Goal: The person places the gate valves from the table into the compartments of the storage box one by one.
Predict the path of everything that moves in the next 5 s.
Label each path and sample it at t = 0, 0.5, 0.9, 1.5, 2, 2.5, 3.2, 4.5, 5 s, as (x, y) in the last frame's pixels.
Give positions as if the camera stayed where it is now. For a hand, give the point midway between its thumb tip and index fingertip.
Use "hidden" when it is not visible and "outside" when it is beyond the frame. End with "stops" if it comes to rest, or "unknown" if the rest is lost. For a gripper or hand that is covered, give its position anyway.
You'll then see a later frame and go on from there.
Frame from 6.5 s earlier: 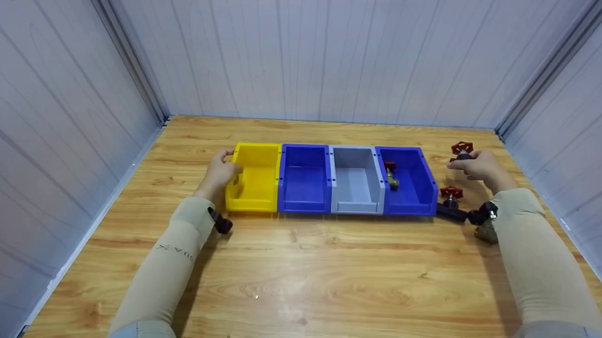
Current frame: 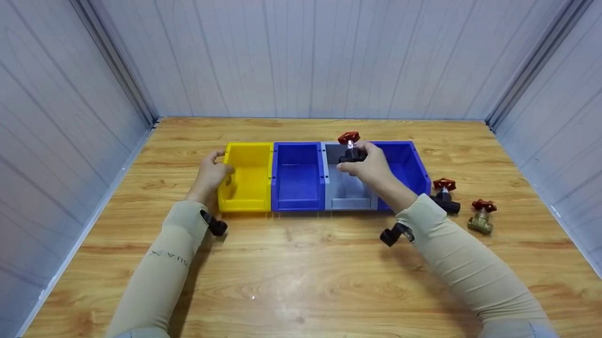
black gate valve with red handwheel: hidden (343, 158) (343, 160) (343, 161) (340, 163) (340, 165) (338, 168) stops

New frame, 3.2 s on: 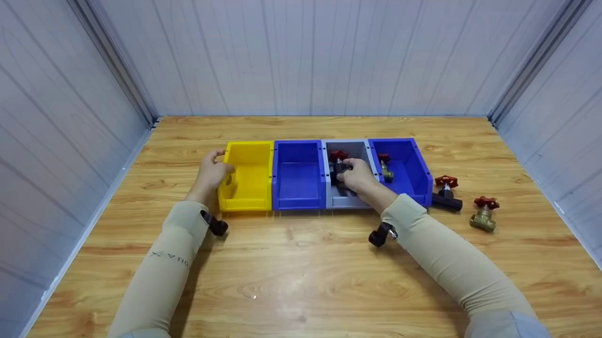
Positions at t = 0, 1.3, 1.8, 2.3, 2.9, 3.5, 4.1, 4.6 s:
right hand: (337, 168) (336, 167) (336, 161) (339, 159) (353, 153) (368, 148) (381, 148) (393, 148)

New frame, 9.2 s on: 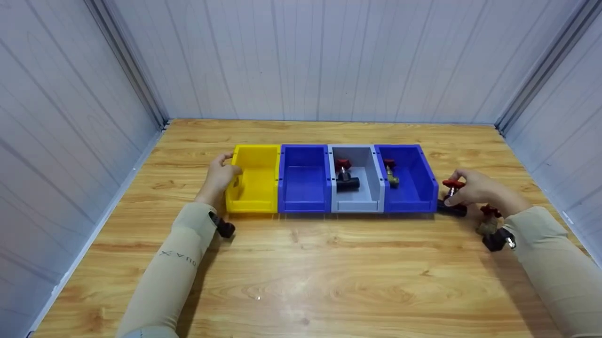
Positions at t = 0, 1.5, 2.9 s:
black gate valve with red handwheel: (451, 199) (457, 185) (453, 159)
right hand: (446, 193) (446, 177) (446, 149)

